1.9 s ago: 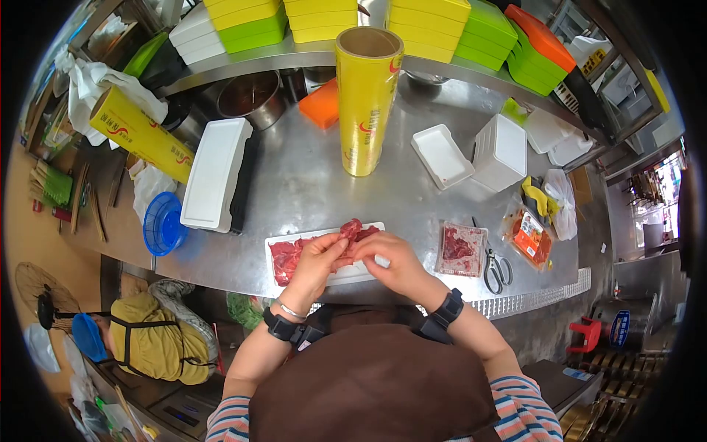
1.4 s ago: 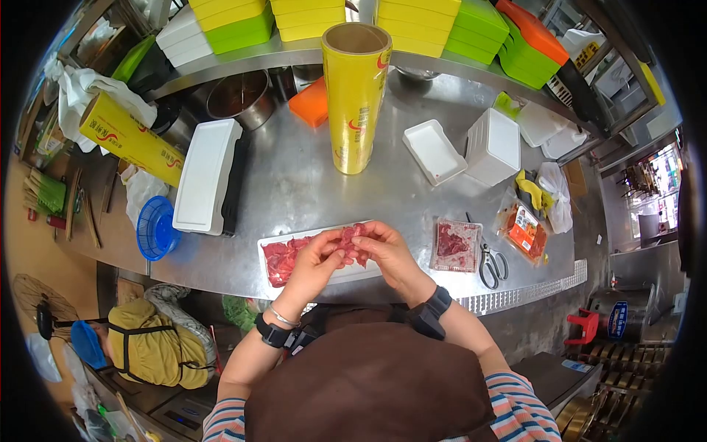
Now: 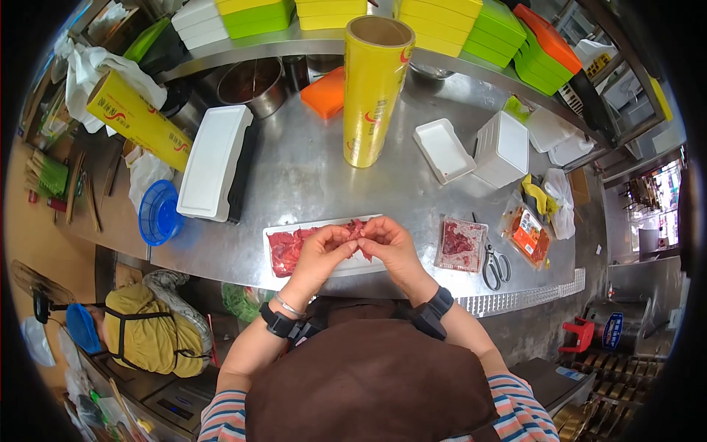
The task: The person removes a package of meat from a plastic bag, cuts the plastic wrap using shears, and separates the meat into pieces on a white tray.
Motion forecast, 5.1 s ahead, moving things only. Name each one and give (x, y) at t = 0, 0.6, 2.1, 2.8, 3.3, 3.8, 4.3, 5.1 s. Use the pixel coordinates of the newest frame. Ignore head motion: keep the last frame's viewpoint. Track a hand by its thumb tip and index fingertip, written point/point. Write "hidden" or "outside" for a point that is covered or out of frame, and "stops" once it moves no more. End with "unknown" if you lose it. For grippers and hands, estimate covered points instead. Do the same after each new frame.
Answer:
left hand: (350, 239)/(354, 236) (343, 238)/(344, 233) (349, 243)/(352, 238) (339, 241)/(343, 239) (350, 244)/(350, 240) (353, 246)/(356, 241) (343, 240)/(350, 236) (336, 237)/(341, 233)
right hand: (361, 241)/(365, 232) (361, 242)/(360, 228) (356, 245)/(355, 242) (362, 248)/(355, 230) (359, 247)/(353, 226) (360, 245)/(352, 225) (358, 239)/(357, 221) (366, 236)/(364, 236)

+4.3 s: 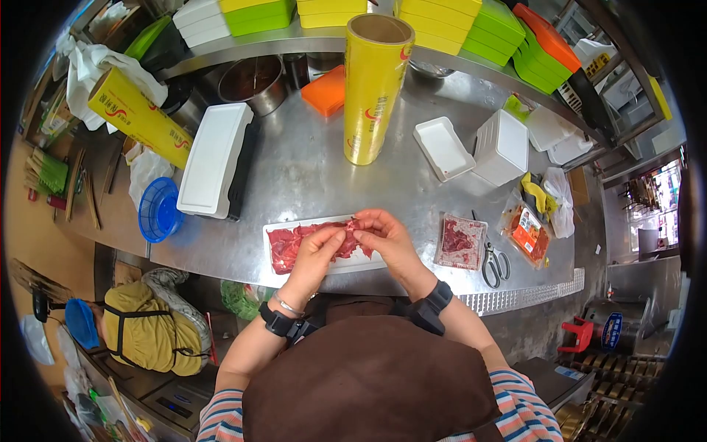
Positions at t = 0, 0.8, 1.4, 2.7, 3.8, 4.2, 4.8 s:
thin red raw meat slice: (351, 239) (349, 238) (343, 248) (324, 258) (323, 255) (336, 254) (336, 254)
left hand: (343, 236)/(350, 233) (335, 233)/(341, 230) (342, 235)/(349, 233) (308, 268)/(315, 255) (304, 268)/(306, 257) (306, 265)/(305, 255) (360, 250)/(365, 244)
right hand: (358, 234)/(357, 217) (365, 232)/(363, 232) (353, 242)/(351, 236) (335, 253)/(338, 252) (342, 263)/(341, 260) (371, 252)/(370, 249) (449, 246)/(455, 238)

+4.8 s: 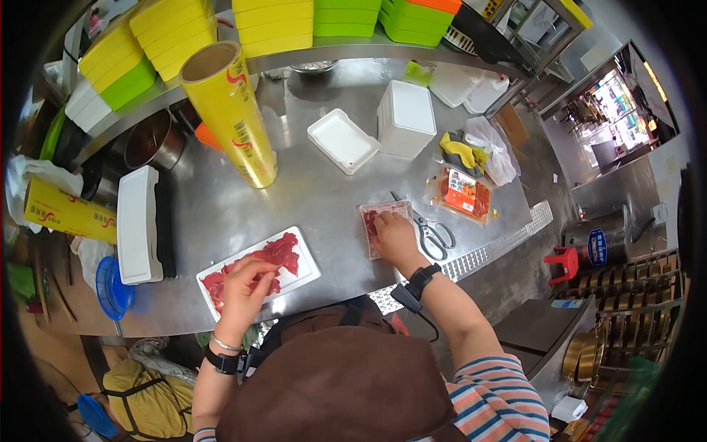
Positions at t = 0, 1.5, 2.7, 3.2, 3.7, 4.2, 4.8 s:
broad marbled raw meat slice: (373, 223) (393, 226) (388, 221) (382, 213) (384, 219) (388, 229) (390, 227)
left hand: (270, 276)/(273, 269) (390, 235)/(391, 217) (386, 219)/(384, 212) (383, 214)/(376, 200) (371, 212)/(369, 203) (379, 215)/(385, 214) (382, 237)/(381, 225)
right hand: (374, 236)/(379, 226) (403, 228)/(399, 226) (400, 220)/(397, 209) (389, 225)/(391, 206) (399, 220)/(400, 210) (400, 221)/(393, 206) (387, 222)/(388, 220)

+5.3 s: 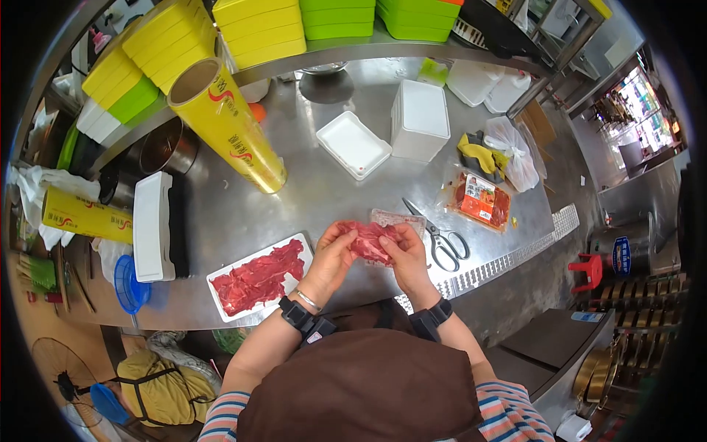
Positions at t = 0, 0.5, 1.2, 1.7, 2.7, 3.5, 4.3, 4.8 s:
broad marbled raw meat slice: (372, 242) (361, 241) (352, 248) (319, 248) (281, 254) (283, 271) stops
left hand: (352, 232)/(353, 226) (333, 224)/(339, 223) (332, 249)/(331, 234) (294, 241)/(301, 235) (276, 275)/(263, 238) (278, 291)/(267, 261) (265, 291)/(260, 274) (285, 291)/(279, 278)
right hand: (383, 237)/(387, 232) (381, 238)/(386, 230) (368, 238)/(373, 230) (335, 235)/(338, 227) (300, 252)/(293, 226) (301, 272)/(293, 251) (303, 267)/(303, 253) (305, 280)/(303, 274)

